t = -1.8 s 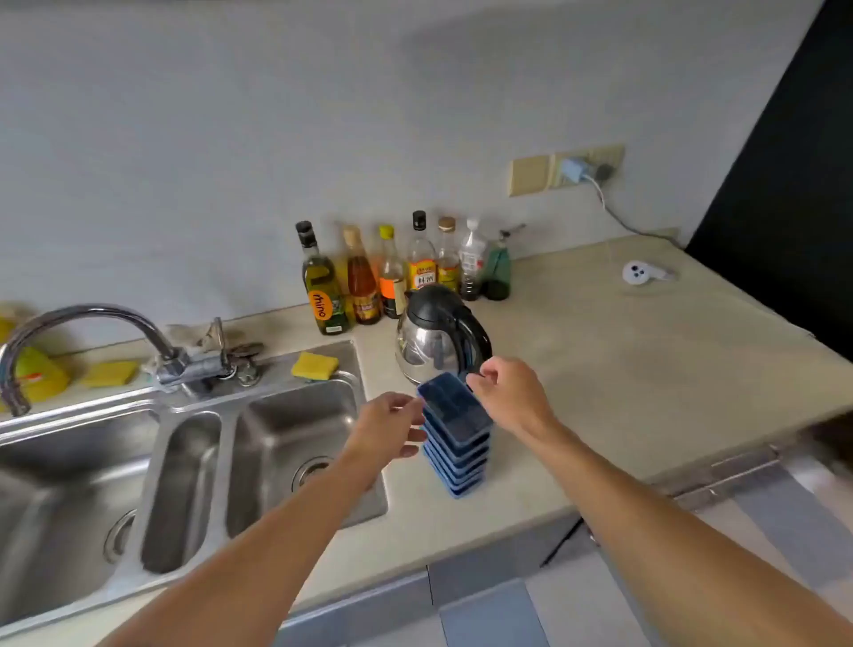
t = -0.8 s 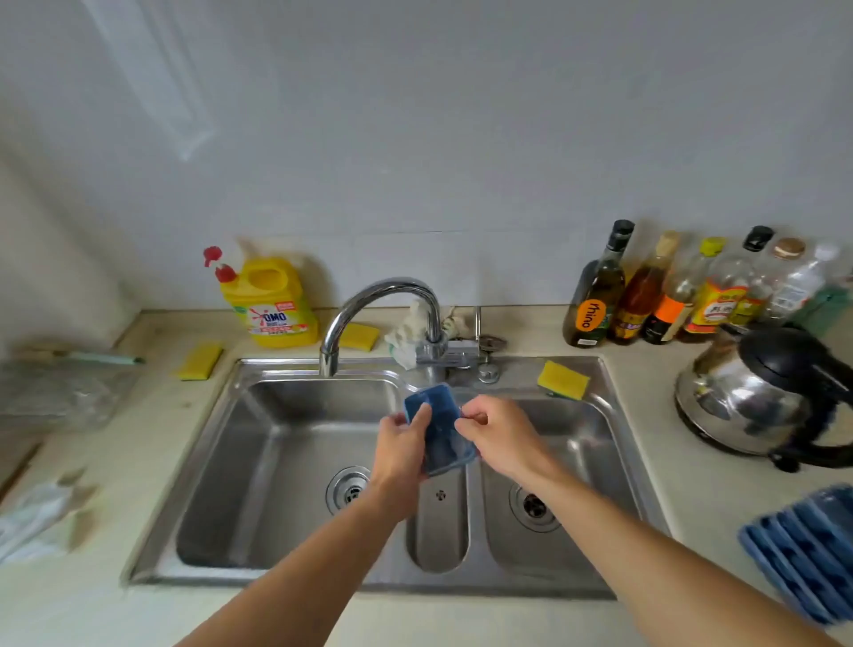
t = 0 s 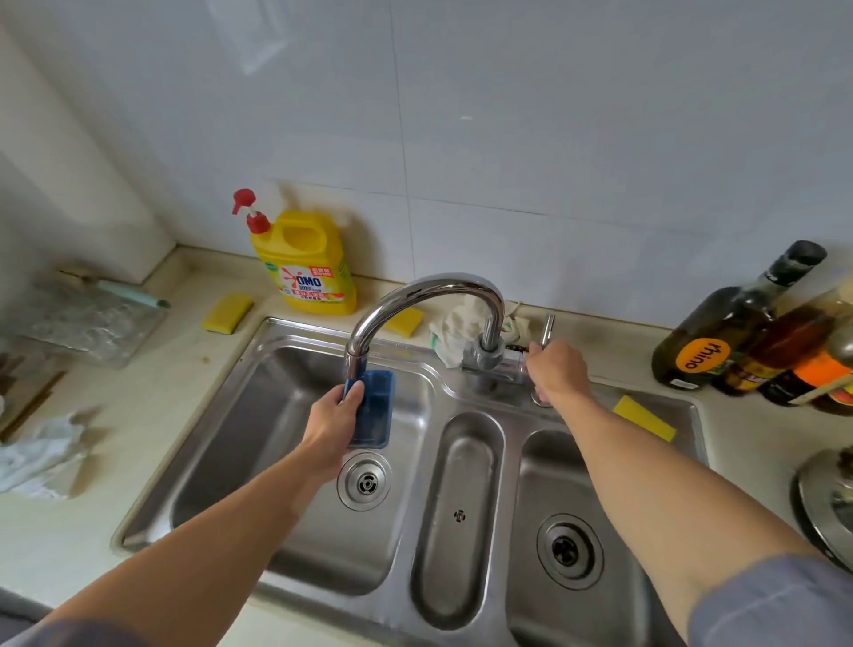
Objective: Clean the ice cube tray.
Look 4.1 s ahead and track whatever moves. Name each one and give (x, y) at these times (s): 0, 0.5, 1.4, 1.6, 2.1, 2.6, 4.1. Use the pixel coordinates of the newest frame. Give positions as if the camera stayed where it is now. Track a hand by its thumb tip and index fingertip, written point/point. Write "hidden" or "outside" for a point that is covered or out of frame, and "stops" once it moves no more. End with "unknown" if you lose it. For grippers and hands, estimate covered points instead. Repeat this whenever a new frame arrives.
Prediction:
blue ice cube tray: (369, 408) (368, 401) (375, 401) (378, 400) (378, 402) (374, 401) (352, 404)
clear plastic tray lid: (371, 407) (370, 399) (373, 398) (376, 397) (377, 399) (373, 396) (420, 453)
left hand: (359, 385)/(368, 394) (358, 382)/(366, 386) (367, 379)/(371, 389) (369, 380)/(374, 386) (369, 384)/(377, 390) (360, 369)/(387, 389) (358, 366)/(360, 389)
right hand: (533, 343)/(533, 366) (534, 352)/(535, 374) (544, 343)/(544, 366) (545, 343)/(544, 364) (534, 345)/(546, 368) (346, 417)/(389, 401) (413, 484)/(441, 458)

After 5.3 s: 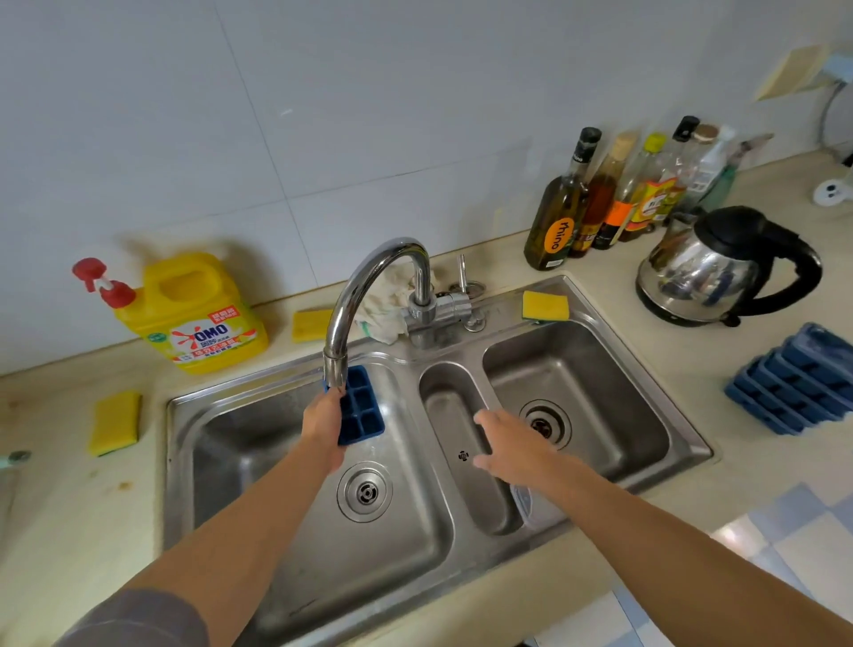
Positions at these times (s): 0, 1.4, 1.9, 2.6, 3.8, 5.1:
blue ice cube tray: (356, 406) (335, 398) (334, 390) (323, 391) (354, 397) (338, 394)
left hand: (344, 389)/(349, 390) (313, 424)/(327, 399) (321, 402)/(321, 390) (312, 393)/(295, 381) (333, 416)/(342, 399) (325, 422)/(337, 403)
right hand: (474, 455)/(476, 419) (358, 390)/(345, 393) (361, 388)/(349, 376) (353, 405)/(345, 407) (363, 401)/(357, 397) (365, 386)/(359, 377)

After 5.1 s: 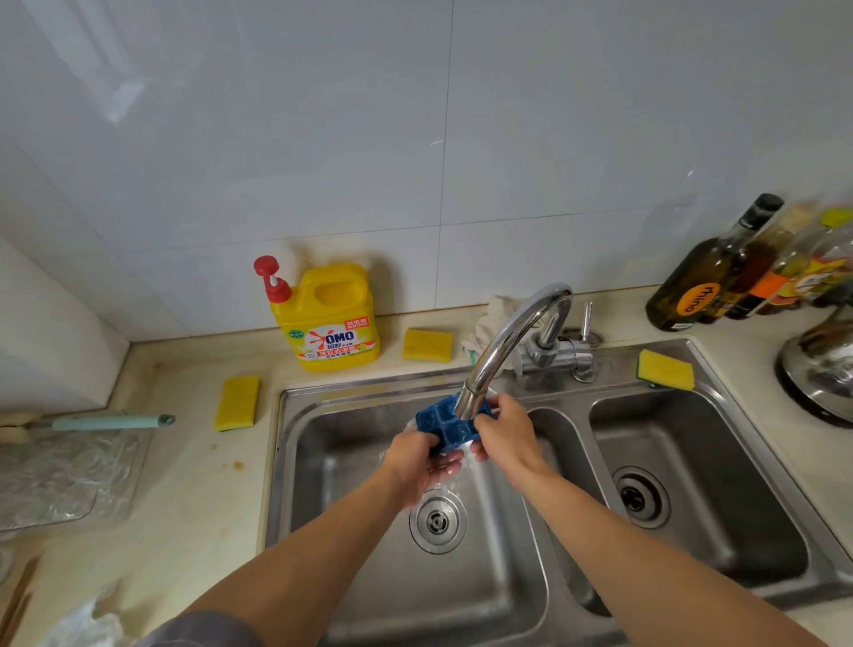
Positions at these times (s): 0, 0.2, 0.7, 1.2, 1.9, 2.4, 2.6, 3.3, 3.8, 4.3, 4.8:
blue ice cube tray: (452, 423) (449, 418) (459, 425) (467, 426) (468, 430) (463, 427) (472, 422) (462, 426) (449, 420) (470, 428) (474, 430)
left hand: (434, 448)/(448, 431) (433, 438)/(449, 417) (427, 425)/(432, 409) (454, 441)/(463, 443) (445, 433)/(463, 427) (447, 407)/(443, 407) (448, 429)/(450, 402) (445, 441)/(452, 429) (425, 410)/(426, 413) (438, 429)/(452, 432) (442, 418)/(468, 444)
right hand: (482, 421)/(477, 411) (474, 420)/(472, 404) (474, 427)/(471, 427) (480, 396)/(486, 406) (487, 401)/(486, 410) (491, 452)/(478, 434) (498, 441)/(483, 426) (481, 426)/(485, 414) (475, 434)/(473, 427) (495, 398)/(483, 420) (495, 395)/(495, 419)

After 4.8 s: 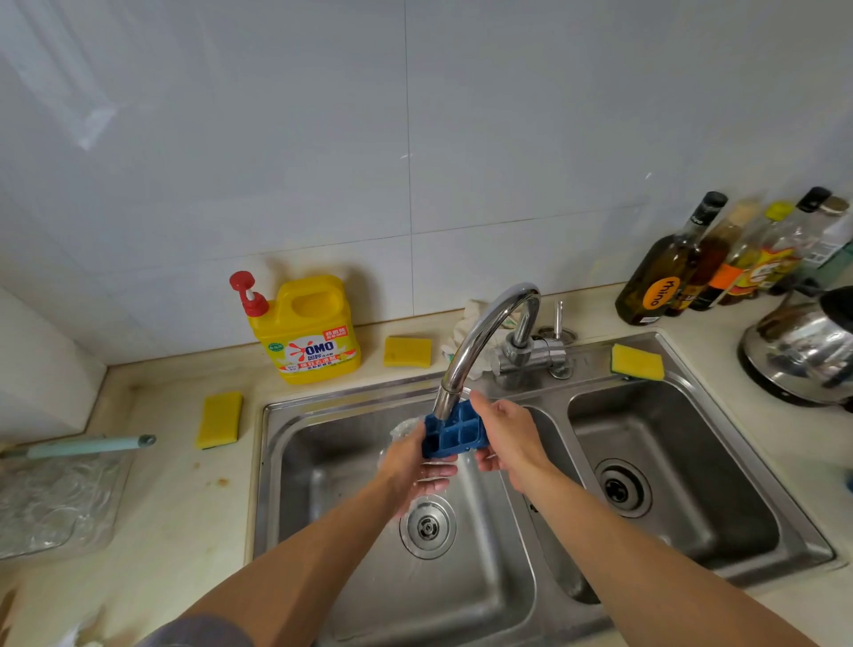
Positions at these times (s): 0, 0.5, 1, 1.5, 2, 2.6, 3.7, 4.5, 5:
blue ice cube tray: (454, 430) (460, 430) (465, 434) (437, 423) (448, 420) (472, 428) (454, 420) (481, 450) (514, 431)
left hand: (423, 420)/(450, 445) (416, 411)/(435, 421) (427, 426)/(451, 449) (408, 387)/(407, 406) (411, 402)/(420, 407) (433, 421)/(453, 431) (412, 403)/(431, 407) (418, 441)/(429, 456) (455, 458)/(460, 476)
right hand: (472, 394)/(474, 417) (489, 411)/(474, 424) (487, 398)/(483, 419) (458, 422)/(444, 430) (474, 402)/(463, 412) (502, 394)/(483, 420) (484, 396)/(465, 425) (482, 435)/(487, 445) (512, 450)/(525, 423)

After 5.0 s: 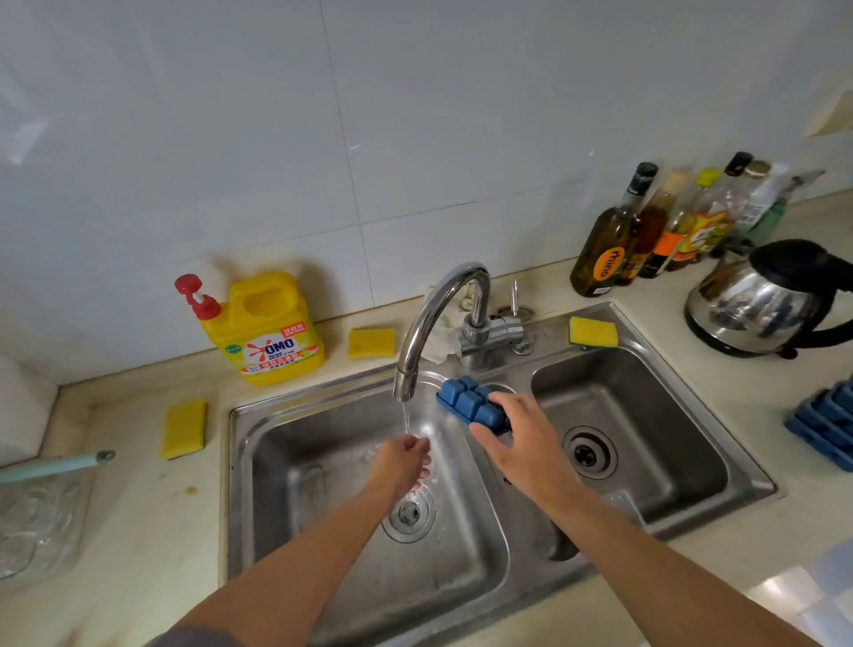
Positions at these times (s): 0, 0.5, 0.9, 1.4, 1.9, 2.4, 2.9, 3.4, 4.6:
blue ice cube tray: (473, 406) (497, 430) (563, 426) (697, 418) (730, 389) (730, 420) (744, 406) stops
blue ice cube tray: hidden outside outside outside outside outside outside (838, 380) (446, 440)
clear plastic tray lid: hidden outside outside outside outside outside outside (772, 369) (437, 433)
left hand: (424, 440)/(430, 456) (449, 450)/(451, 465) (504, 448)/(506, 452) (632, 438)/(620, 421) (685, 378)/(696, 377) (714, 387)/(715, 390) (723, 385)/(723, 395) (752, 379)/(765, 395) (409, 415)/(447, 434)
right hand: (474, 424)/(487, 398) (500, 451)/(512, 417) (572, 445)/(580, 414) (717, 432)/(708, 413) (793, 368)/(766, 391) outside outside (812, 380)/(803, 343) (457, 458)/(441, 433)

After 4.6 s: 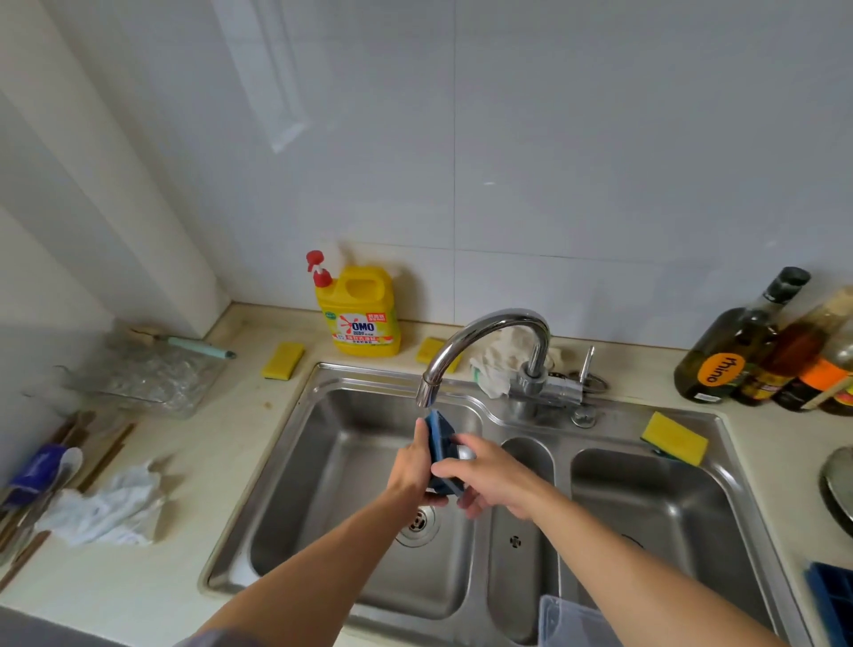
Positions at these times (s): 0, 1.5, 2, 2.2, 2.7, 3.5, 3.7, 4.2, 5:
blue ice cube tray: (440, 454) (436, 425) (433, 441) (432, 440) (431, 436) (443, 423) (430, 417) stops
clear plastic tray lid: (449, 451) (576, 585) (579, 633) (570, 628) (570, 628) (570, 628) (570, 628) hidden hidden
left hand: (423, 420)/(452, 453) (431, 400)/(445, 420) (430, 410)/(438, 427) (435, 412)/(437, 427) (428, 419)/(438, 423) (420, 424)/(423, 419) (409, 422)/(413, 417) (419, 431)/(430, 423) (420, 416)/(424, 412)
right hand: (432, 469)/(440, 446) (586, 621)/(590, 558) outside/(594, 582) (620, 636)/(590, 546) (442, 457)/(467, 443) (461, 439)/(461, 428) (456, 438)/(449, 421) (455, 418)/(453, 397) (436, 429)/(452, 417)

